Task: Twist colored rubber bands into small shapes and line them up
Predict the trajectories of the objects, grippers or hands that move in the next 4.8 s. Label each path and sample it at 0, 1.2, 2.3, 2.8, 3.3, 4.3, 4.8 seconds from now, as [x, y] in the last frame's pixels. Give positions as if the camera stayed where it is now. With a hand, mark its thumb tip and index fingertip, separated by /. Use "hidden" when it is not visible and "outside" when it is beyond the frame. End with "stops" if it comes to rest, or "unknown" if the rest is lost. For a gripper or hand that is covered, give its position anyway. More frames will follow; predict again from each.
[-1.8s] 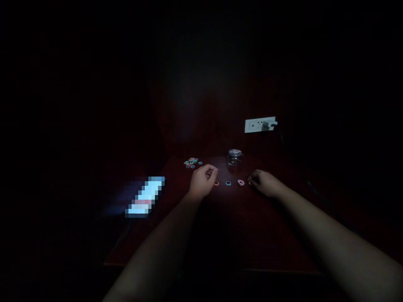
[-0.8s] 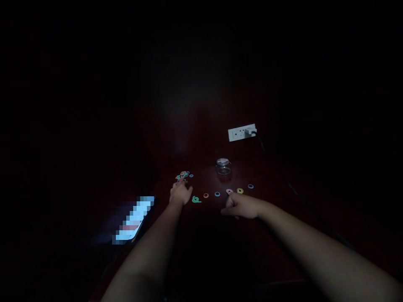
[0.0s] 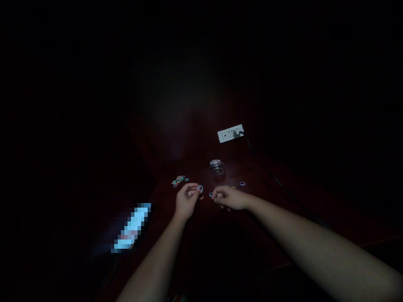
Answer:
light blue rubber band: [200, 189] [214, 196] stops
left hand: [199, 190]/[197, 186] [214, 200]/[215, 195] [213, 201]/[214, 199] [214, 202]/[213, 199] [212, 199]/[211, 199] [211, 197]/[214, 203] [215, 203]/[216, 204]

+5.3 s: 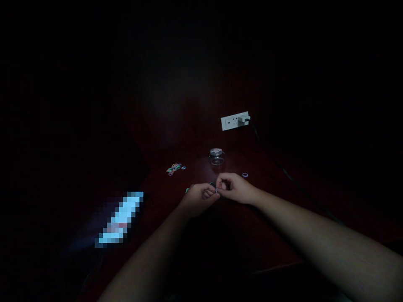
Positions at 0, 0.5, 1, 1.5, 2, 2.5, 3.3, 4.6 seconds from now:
light blue rubber band: [217, 190] [214, 188] [215, 185] [214, 186] [215, 187] [216, 187] [213, 186] [207, 181]
left hand: [220, 197]/[218, 196] [217, 194]/[217, 192] [214, 188]/[214, 186] [214, 188]/[212, 187] [214, 189]/[212, 187] [214, 189]/[214, 188] [215, 190]/[211, 188] [205, 182]/[205, 182]

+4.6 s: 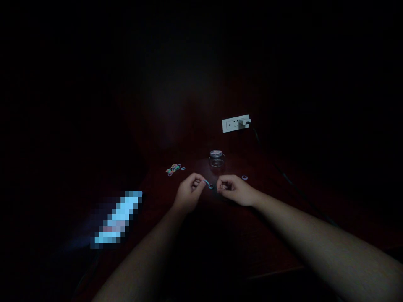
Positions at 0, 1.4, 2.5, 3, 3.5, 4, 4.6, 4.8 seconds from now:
light blue rubber band: [207, 182] [214, 188] [214, 188] [214, 191] [215, 197] [216, 198] [216, 198] [216, 195]
left hand: [205, 183]/[205, 183] [213, 190]/[214, 189] [214, 192]/[214, 190] [214, 194]/[214, 193] [214, 199]/[214, 198] [215, 199]/[215, 201] [216, 200]/[215, 201] [215, 198]/[213, 198]
right hand: [217, 192]/[220, 192] [216, 191]/[218, 196] [216, 191]/[218, 194] [215, 194]/[217, 200] [215, 198]/[221, 204] [216, 199]/[221, 204] [218, 201]/[220, 203] [217, 200]/[216, 196]

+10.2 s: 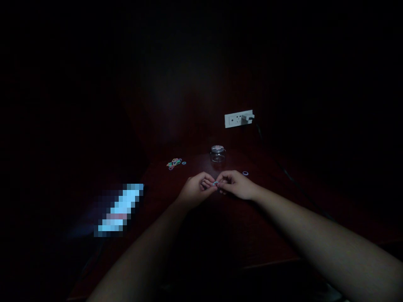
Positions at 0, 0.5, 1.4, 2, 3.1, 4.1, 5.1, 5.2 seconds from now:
right hand: [217, 187]/[217, 187] [216, 186]/[219, 185] [217, 187]/[218, 186] [216, 185]/[217, 186] [216, 185]/[219, 183] [216, 189]/[217, 185] [221, 180]/[223, 180] [221, 179]/[224, 180]

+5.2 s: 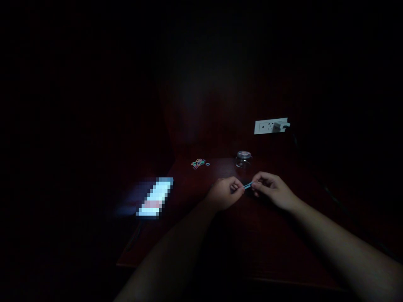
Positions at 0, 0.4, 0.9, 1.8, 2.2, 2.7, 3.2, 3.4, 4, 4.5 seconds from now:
light blue rubber band: [247, 185] [246, 186] [247, 191] [236, 179] [237, 183] [232, 201] stops
left hand: [243, 190]/[243, 190] [241, 189]/[241, 189] [242, 192]/[242, 191] [233, 182]/[231, 182] [234, 184]/[234, 182] [233, 182]/[235, 181] [236, 215]/[241, 210] [238, 219]/[243, 210] [232, 210]/[233, 206] [238, 209]/[236, 205]
right hand: [252, 185]/[253, 186] [252, 185]/[253, 186] [247, 191]/[248, 194] [261, 174]/[263, 178] [259, 174]/[261, 178] [259, 175]/[261, 180] [241, 206]/[234, 204] [240, 202]/[237, 203] [238, 198]/[235, 200] [238, 199]/[236, 202]

